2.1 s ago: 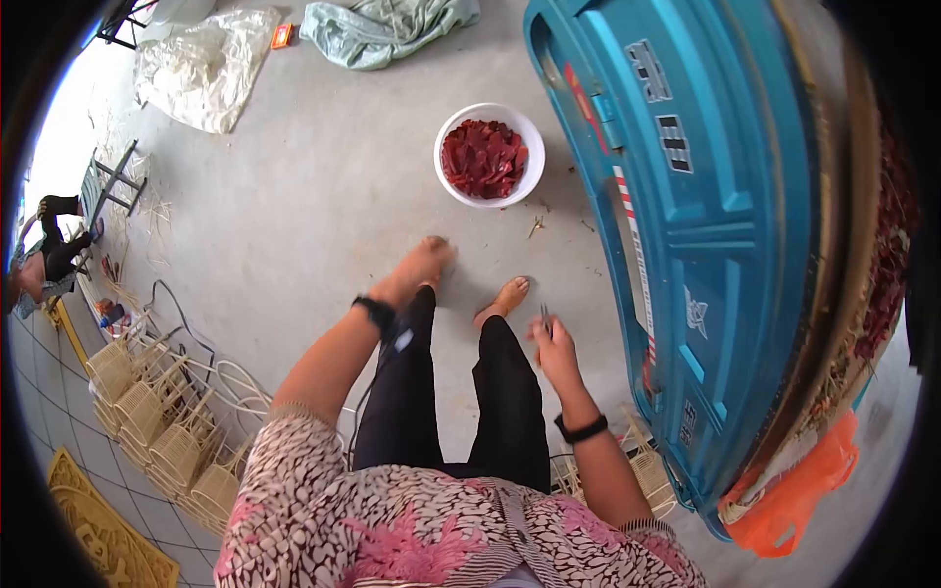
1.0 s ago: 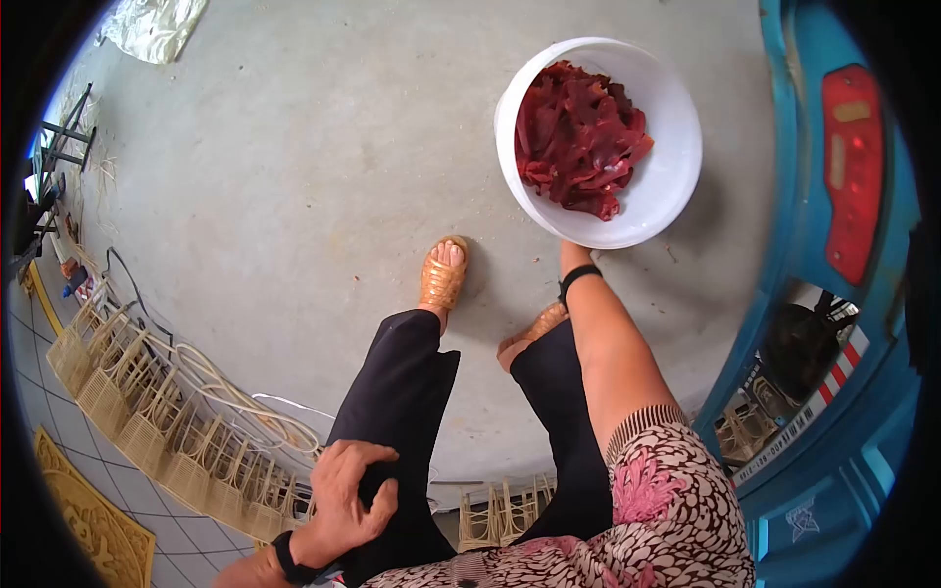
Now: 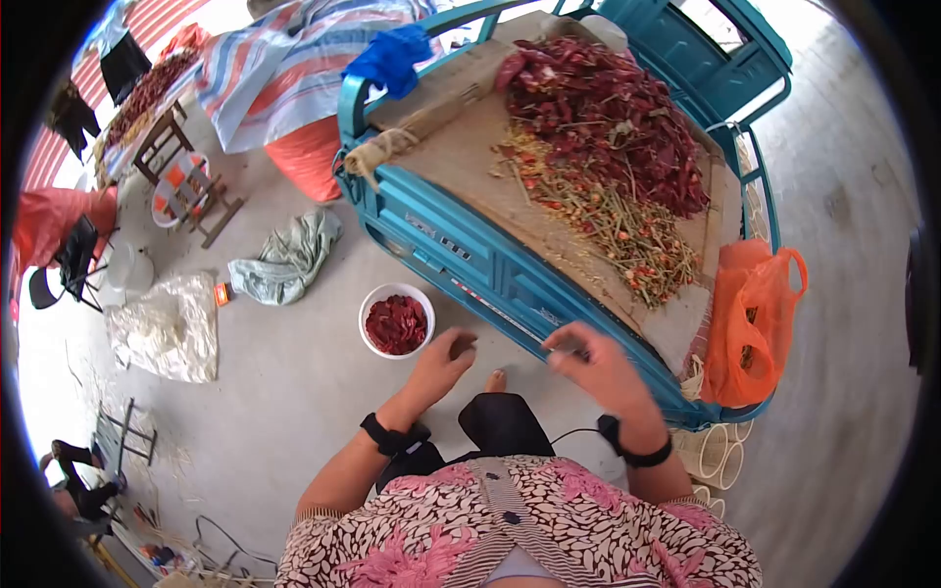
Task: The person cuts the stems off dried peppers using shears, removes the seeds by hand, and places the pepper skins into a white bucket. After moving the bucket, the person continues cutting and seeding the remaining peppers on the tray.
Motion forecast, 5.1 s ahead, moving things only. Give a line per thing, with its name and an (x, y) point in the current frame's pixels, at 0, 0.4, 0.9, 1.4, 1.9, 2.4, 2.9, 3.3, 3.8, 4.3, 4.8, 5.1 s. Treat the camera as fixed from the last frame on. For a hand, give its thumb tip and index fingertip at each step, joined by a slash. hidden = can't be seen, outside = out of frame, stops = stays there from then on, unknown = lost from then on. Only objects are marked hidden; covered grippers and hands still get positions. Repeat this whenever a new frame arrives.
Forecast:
small blue-handled shears: (570, 348) (634, 161) (658, 178) (667, 204) (675, 202) (648, 210) (662, 188) (656, 198) (686, 196) (673, 202) (658, 208) (654, 206)
bunch of dried red peppers: hidden hidden hidden (633, 211) (633, 204) (616, 190) (624, 189) (623, 194) (607, 187) (600, 203) (609, 191) (610, 192)
left hand: (473, 352)/(473, 338) (591, 237)/(587, 209) (624, 221)/(608, 186) (639, 230)/(638, 196) (632, 220)/(635, 194) (622, 205)/(621, 185) (638, 186)/(633, 198) (637, 197)/(630, 202) (628, 195)/(614, 189) (617, 213)/(605, 206) (619, 200)/(615, 180) (620, 208)/(616, 188)
right hand: (554, 359)/(552, 349) (639, 171)/(637, 159) (649, 184)/(644, 181) (648, 204)/(645, 199) (654, 194)/(651, 196) (633, 204)/(639, 191) (647, 180)/(638, 186) (646, 185)/(638, 186) (677, 196)/(683, 188) (662, 155)/(667, 170) (656, 173)/(653, 178) (648, 188)/(639, 201)

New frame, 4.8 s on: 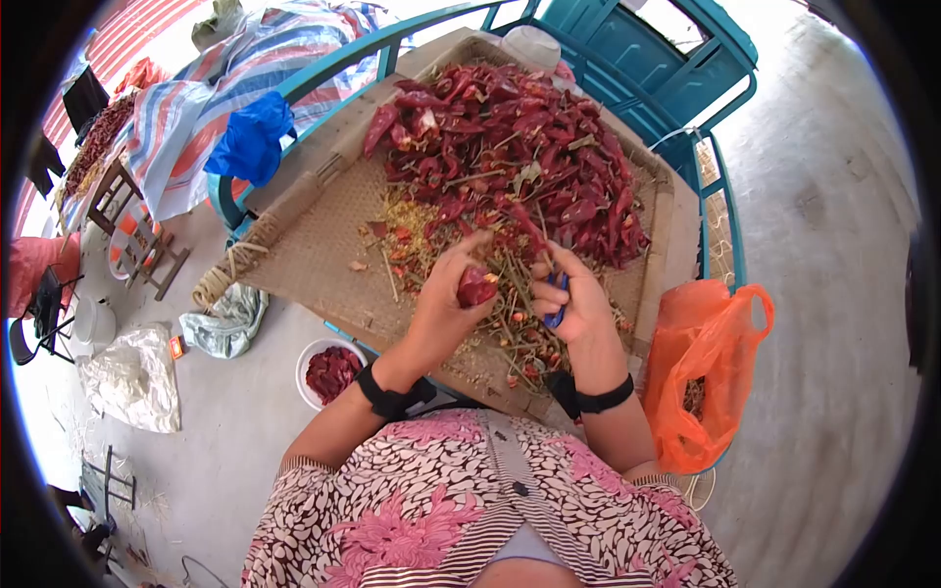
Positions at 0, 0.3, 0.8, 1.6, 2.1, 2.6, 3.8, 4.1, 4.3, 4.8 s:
small blue-handled shears: (554, 291) (535, 302) (551, 292) (574, 300) (556, 305) (535, 312) (583, 280) (609, 211) (593, 213) (577, 293)
bunch of dried red peppers: (476, 287) (480, 286) (493, 294) (495, 313) (488, 309) (473, 300) (462, 303) (458, 300) (454, 301) (491, 336)
left hand: (493, 293)/(482, 274) (495, 305)/(487, 281) (520, 310)/(506, 281) (514, 331)/(510, 310) (517, 331)/(517, 286) (484, 311)/(487, 284) (476, 305)/(472, 292) (481, 307)/(469, 301) (480, 308)/(465, 302) (490, 322)/(500, 309)
right hand: (554, 244)/(549, 251) (527, 280)/(516, 297) (520, 282)/(522, 277) (563, 276)/(555, 300) (547, 263)/(548, 254) (522, 325)/(532, 299) (556, 276)/(572, 265) (607, 220)/(615, 207) (595, 222)/(603, 212) (552, 287)/(566, 306)

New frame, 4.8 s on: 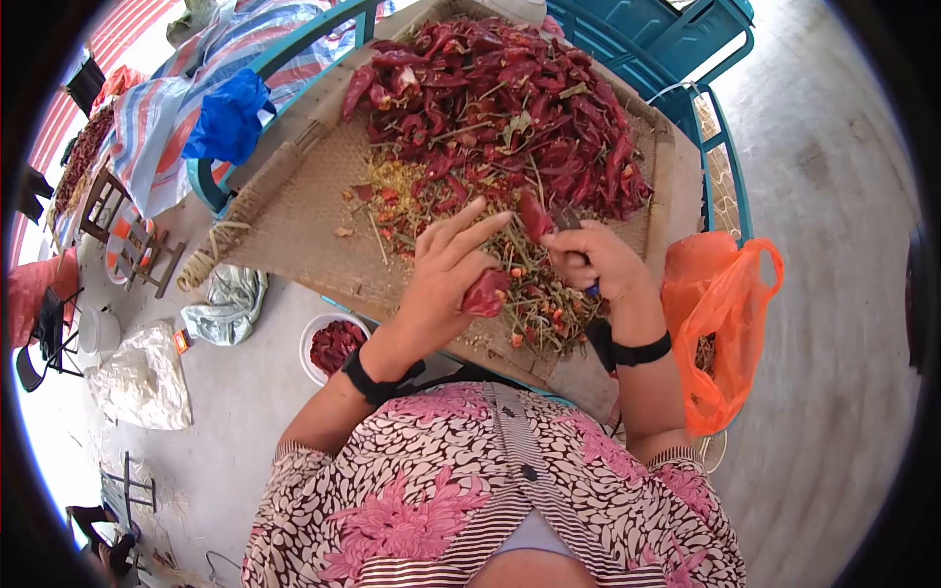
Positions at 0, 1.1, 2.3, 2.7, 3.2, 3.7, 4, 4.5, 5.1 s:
small blue-handled shears: (576, 243) (544, 303) (595, 197) (595, 190) (586, 195) (551, 246) (540, 252) (505, 287) (530, 293)
bunch of dried red peppers: (485, 293) (482, 289) (469, 285) (462, 281) (451, 274) (476, 266) (472, 259) (464, 257) (483, 254)
left hand: (483, 278)/(492, 263) (497, 295)/(493, 264) (497, 302)/(488, 290) (492, 301)/(482, 288) (484, 292)/(475, 273) (500, 280)/(488, 262) (497, 270)/(490, 250) (497, 270)/(491, 270) (512, 276)/(498, 285)
right hand: (550, 237)/(565, 257) (518, 280)/(519, 274) (583, 204)/(596, 213) (587, 201)/(592, 192) (566, 202)/(576, 185) (521, 246)/(517, 243) (511, 252)/(514, 250) (507, 274)/(510, 263) (532, 273)/(538, 264)

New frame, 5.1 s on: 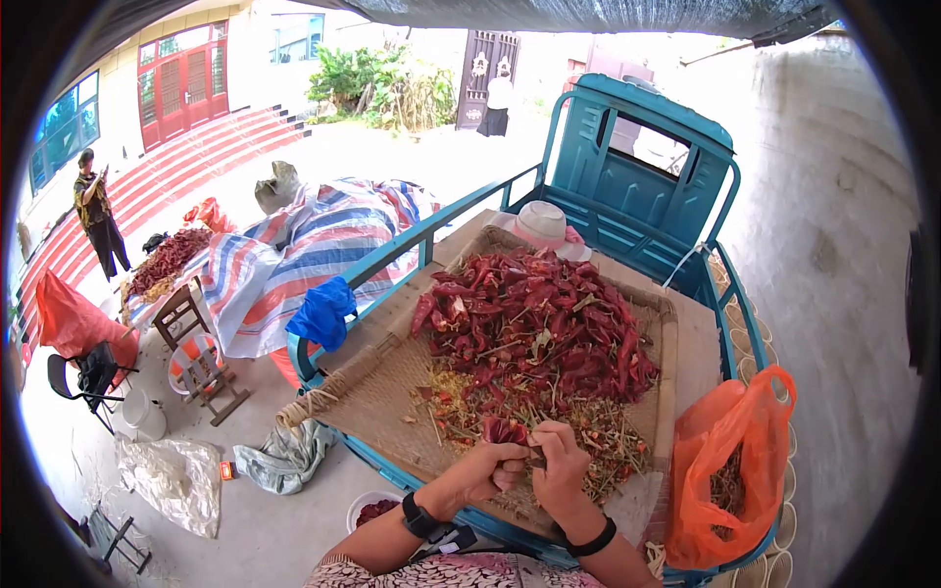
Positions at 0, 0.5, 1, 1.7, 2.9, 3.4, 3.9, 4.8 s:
small blue-handled shears: (537, 457) (569, 427) (650, 365) (569, 414) (554, 460) (546, 454) (533, 452) (538, 459)
bunch of dried red peppers: (504, 434) (527, 462) (494, 446) (503, 443) (491, 448) (477, 440) (470, 437) (478, 444)
left hand: (526, 448)/(515, 454) (540, 490)/(531, 488) (515, 458)/(511, 455) (525, 448)/(525, 427) (514, 455)/(519, 445) (504, 445)/(504, 437) (497, 441)/(497, 430) (503, 447)/(500, 438)
right hand: (539, 445)/(540, 437) (553, 413)/(553, 425) (643, 366)/(653, 365) (547, 412)/(549, 411) (536, 461)/(546, 450) (534, 461)/(545, 448) (524, 458)/(534, 446) (527, 449)/(521, 458)

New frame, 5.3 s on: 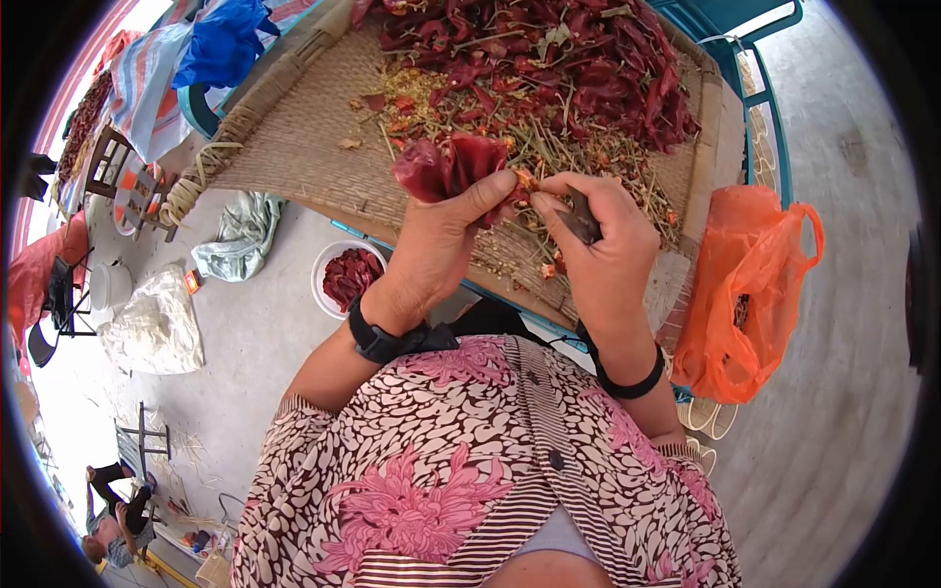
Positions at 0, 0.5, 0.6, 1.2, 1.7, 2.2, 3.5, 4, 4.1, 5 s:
small blue-handled shears: (578, 222) (566, 226) (583, 219) (572, 224) (562, 229) (558, 230) (556, 233) (561, 247) (555, 247) (598, 246)
bunch of dried red peppers: (456, 171) (482, 185) (496, 189) (466, 177) (458, 176) (467, 190) (480, 189) (480, 179) (477, 172) hidden
left hand: (504, 175)/(499, 158) (538, 197)/(520, 172) (549, 210)/(534, 179) (510, 192)/(502, 174) (505, 185)/(503, 169) (521, 205)/(506, 176) (527, 209)/(523, 189) (514, 204)/(520, 192) (518, 200)/(517, 182) (321, 285)/(293, 266)
right hand: (542, 202)/(555, 184) (548, 213)/(563, 187) (555, 211)/(567, 190) (561, 207)/(563, 204) (538, 236)/(555, 222) (539, 235)/(548, 227) (536, 236)/(548, 230) (569, 208)/(548, 245) (561, 210)/(534, 240) (604, 216)/(572, 205)

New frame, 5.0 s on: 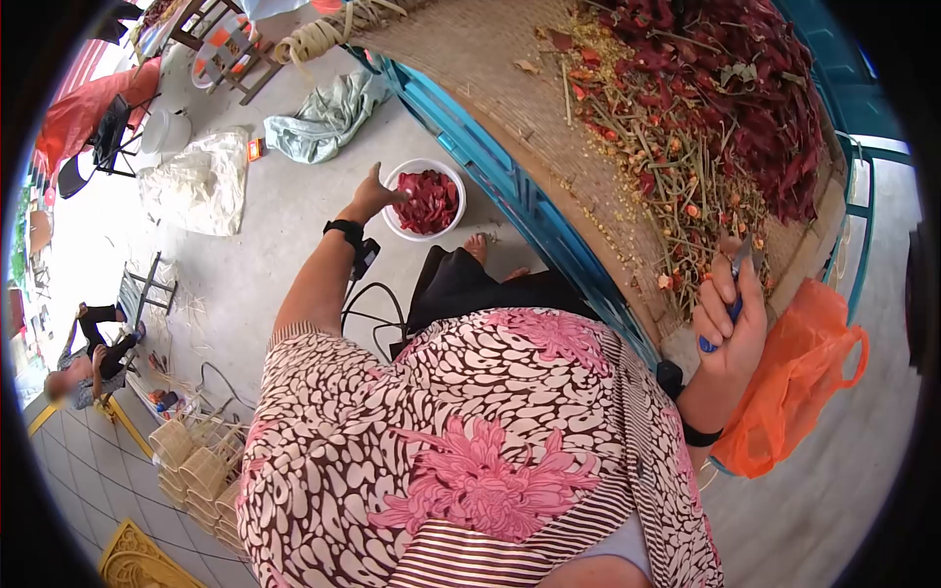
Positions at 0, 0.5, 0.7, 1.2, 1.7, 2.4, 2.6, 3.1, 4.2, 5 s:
small blue-handled shears: (734, 287) (752, 253) (736, 243) (726, 271) (732, 262) (752, 250) (746, 249) hidden (728, 264) (720, 243)
single dried red pepper: hidden hidden hidden outside (690, 76) (714, 194) (708, 197) (727, 238) (713, 251) (696, 193)
left hand: (404, 195)/(380, 166) (563, 265)/(590, 235) (638, 154)/(648, 123) outside (683, 86)/(703, 65) (719, 198)/(737, 172) (712, 196)/(726, 177) (733, 259)/(753, 211) (717, 255)/(705, 259) (700, 198)/(693, 204)
right hand: (751, 264)/(726, 238) (746, 249)/(771, 231) (726, 255)/(750, 224) (718, 282)/(738, 249) (722, 276)/(744, 241) (737, 262)/(753, 221) (729, 260)/(752, 218) (748, 278)/(729, 240) (723, 276)/(715, 249) (703, 245)/(702, 218)

